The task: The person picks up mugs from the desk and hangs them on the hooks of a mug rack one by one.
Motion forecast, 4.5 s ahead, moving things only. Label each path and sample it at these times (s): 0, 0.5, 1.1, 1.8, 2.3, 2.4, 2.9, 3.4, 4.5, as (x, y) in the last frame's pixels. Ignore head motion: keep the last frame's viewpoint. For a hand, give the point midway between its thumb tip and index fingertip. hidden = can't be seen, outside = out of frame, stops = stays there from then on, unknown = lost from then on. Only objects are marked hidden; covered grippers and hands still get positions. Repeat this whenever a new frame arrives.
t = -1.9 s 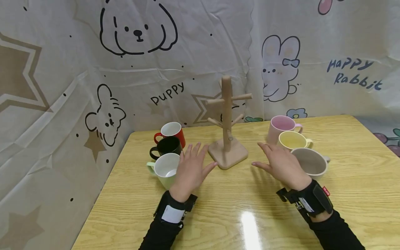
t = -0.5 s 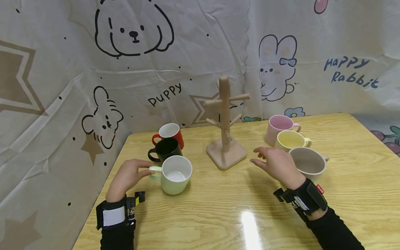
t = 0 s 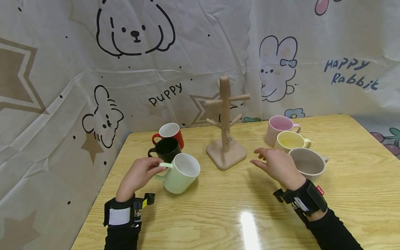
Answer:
light green ribbed mug: (181, 174) (198, 175) (241, 177) (240, 179) (237, 175) (237, 176) (237, 174) (247, 158) (235, 155)
left hand: (163, 167) (177, 165) (215, 166) (212, 170) (211, 167) (210, 167) (206, 163) (190, 151) (198, 158)
right hand: (247, 156) (248, 155) (251, 153) (247, 146) (232, 157) (230, 159) (232, 159) (245, 149) (236, 147)

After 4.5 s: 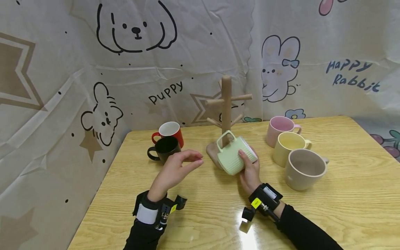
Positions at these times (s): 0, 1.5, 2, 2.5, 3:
left hand: (199, 158) (201, 161) (193, 158) (190, 159) unknown
right hand: (237, 147) (236, 144) (261, 134) (258, 108) unknown

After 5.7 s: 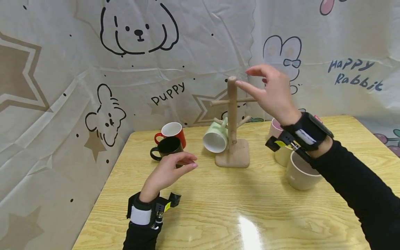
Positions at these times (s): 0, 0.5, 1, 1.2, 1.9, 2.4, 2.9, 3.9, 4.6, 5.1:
black mug: (169, 147) (169, 147) (169, 147) (169, 147) (174, 152) (182, 152) (188, 158) (245, 168) (247, 173) (245, 174)
left hand: (193, 162) (190, 160) (172, 152) (154, 146) (151, 152) (159, 151) (164, 155) (212, 164) (215, 170) (215, 170)
right hand: (236, 83) (257, 139) (248, 158) (246, 165) (243, 171) (242, 172) (244, 171) (248, 170) (252, 144) (234, 161)

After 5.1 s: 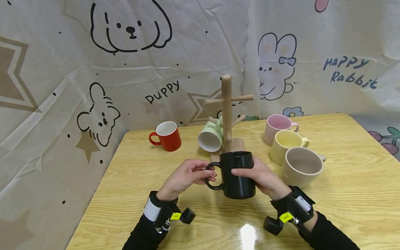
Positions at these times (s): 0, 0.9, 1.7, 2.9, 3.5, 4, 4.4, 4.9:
black mug: (238, 175) (239, 173) (241, 158) (231, 154) stops
left hand: (209, 170) (194, 156) (198, 161) (200, 164) (201, 165) (200, 164) (198, 163) (188, 159)
right hand: (228, 161) (234, 163) (238, 150) (234, 148) (233, 149) (256, 140) (264, 132) (246, 138)

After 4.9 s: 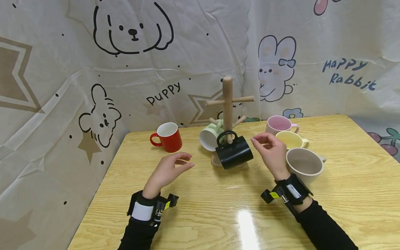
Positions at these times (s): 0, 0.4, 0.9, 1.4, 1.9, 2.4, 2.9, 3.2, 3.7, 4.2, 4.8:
left hand: (189, 160) (185, 161) (185, 163) (187, 164) (189, 166) stops
right hand: (246, 139) (244, 142) (235, 82) (217, 88) (218, 89) (222, 87) (223, 87) (222, 87) (221, 87) (223, 77) (256, 136)

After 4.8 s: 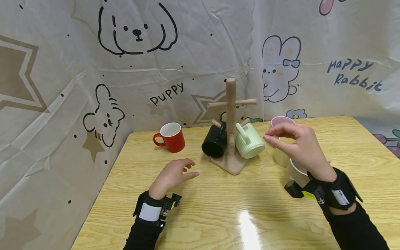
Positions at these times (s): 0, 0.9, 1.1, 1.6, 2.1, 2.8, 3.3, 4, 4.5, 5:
red mug with white inside: (173, 138) (173, 138) (173, 138) (173, 138) (174, 138) (175, 139) (181, 150) (221, 163) (239, 167) (241, 171)
left hand: (193, 168) (189, 165) (176, 155) (151, 141) (156, 140) (159, 135) (159, 145) (192, 155) (207, 159) (211, 162)
right hand: (260, 137) (255, 156) (255, 159) (251, 166) (248, 167) (246, 168) (246, 168) (249, 166) (252, 163) (253, 157)

